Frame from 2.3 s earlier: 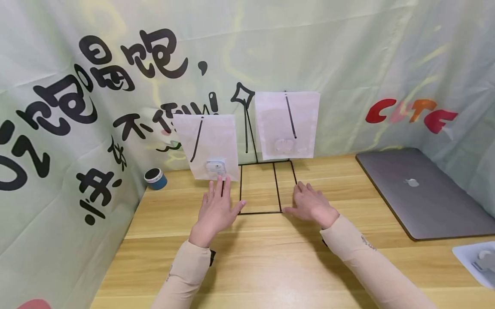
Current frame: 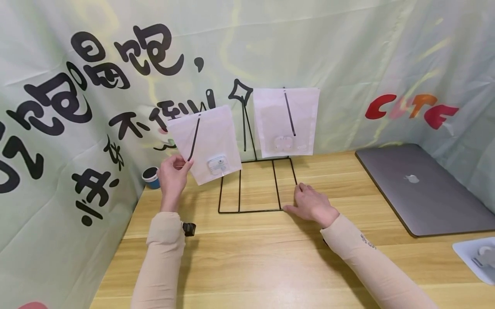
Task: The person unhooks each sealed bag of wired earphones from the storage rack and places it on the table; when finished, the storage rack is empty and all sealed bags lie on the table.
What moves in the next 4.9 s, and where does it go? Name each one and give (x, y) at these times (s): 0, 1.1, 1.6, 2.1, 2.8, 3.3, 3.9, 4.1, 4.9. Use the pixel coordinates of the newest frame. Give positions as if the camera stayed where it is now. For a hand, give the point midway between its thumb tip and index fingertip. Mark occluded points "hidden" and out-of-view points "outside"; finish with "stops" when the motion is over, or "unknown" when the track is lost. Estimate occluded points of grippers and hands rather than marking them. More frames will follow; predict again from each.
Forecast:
small white earphone bag: (206, 145) (203, 157) (202, 166) (201, 174) (200, 185) (198, 196) (191, 229) (186, 230) (188, 216)
left hand: (193, 161) (193, 176) (192, 185) (192, 194) (191, 210) (187, 225) (168, 239) (160, 237) (169, 215)

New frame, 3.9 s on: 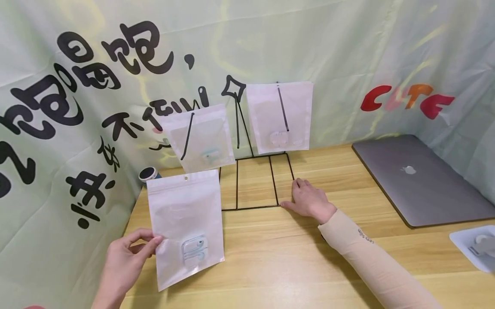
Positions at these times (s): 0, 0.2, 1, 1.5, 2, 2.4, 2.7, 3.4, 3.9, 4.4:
small white earphone bag: (186, 228) (184, 229) (187, 214) (190, 206) (192, 203) (193, 204) stops
left hand: (164, 239) (157, 236) (166, 214) (170, 209) (171, 208) (168, 209) (170, 194) (187, 155) (188, 160) (186, 165)

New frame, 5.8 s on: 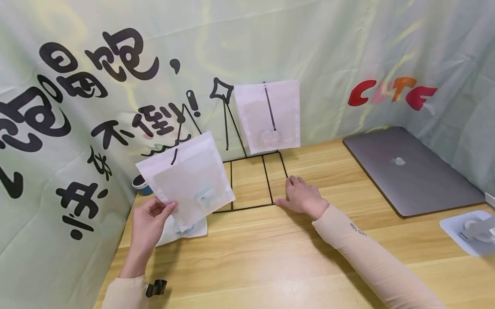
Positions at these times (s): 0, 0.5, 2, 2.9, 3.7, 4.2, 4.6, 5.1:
large white earphone bag: (188, 179) (187, 188) (230, 242) (245, 261) stops
left hand: (177, 205) (177, 215) (216, 260) (221, 268) (217, 272) (217, 273) (216, 266) (217, 222)

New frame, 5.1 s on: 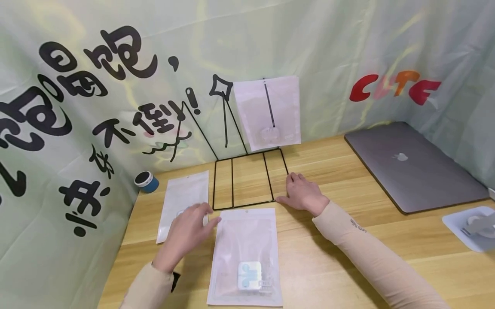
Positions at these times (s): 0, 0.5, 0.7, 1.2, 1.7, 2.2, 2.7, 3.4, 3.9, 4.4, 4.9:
large white earphone bag: (268, 112) (268, 112) (268, 112) (268, 112) (268, 112) (268, 112) (268, 112) (268, 113) (268, 115) (269, 122) (272, 131)
left hand: (218, 220) (220, 197) stops
right hand: (287, 188) (288, 188) (288, 188) (288, 187) (288, 188) (293, 164) (304, 126) (299, 121) (297, 123) (300, 128) (304, 141)

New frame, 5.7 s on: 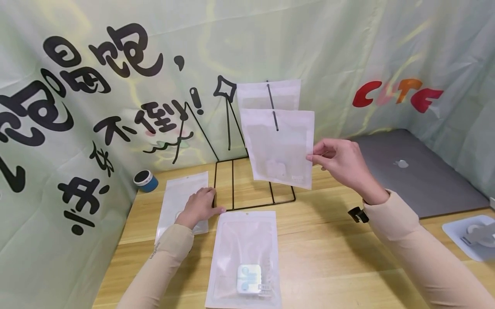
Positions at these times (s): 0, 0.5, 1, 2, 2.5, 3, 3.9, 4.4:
large white earphone bag: (279, 147) (281, 154) (283, 165) (318, 181) (333, 176) (331, 175) (322, 173) (322, 174)
right hand: (314, 159) (318, 168) (322, 179) (356, 189) (366, 175) (357, 165) (347, 163) (350, 165)

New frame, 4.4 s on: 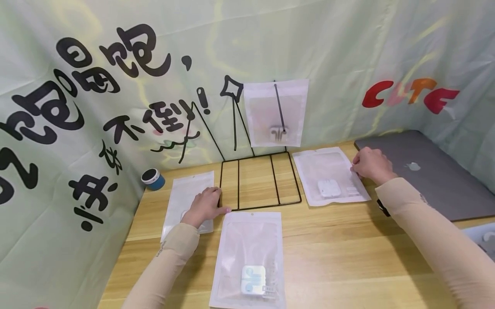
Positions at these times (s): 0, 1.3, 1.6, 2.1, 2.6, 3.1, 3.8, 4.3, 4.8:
white bag with dark earphone case: (276, 113) (276, 113) (277, 113) (282, 113) (284, 116) (281, 127) (287, 145) (289, 162) (297, 184)
right hand: (358, 167) (309, 133) (305, 126) (306, 126) (307, 129) (310, 139) (319, 158) (326, 178) (339, 199)

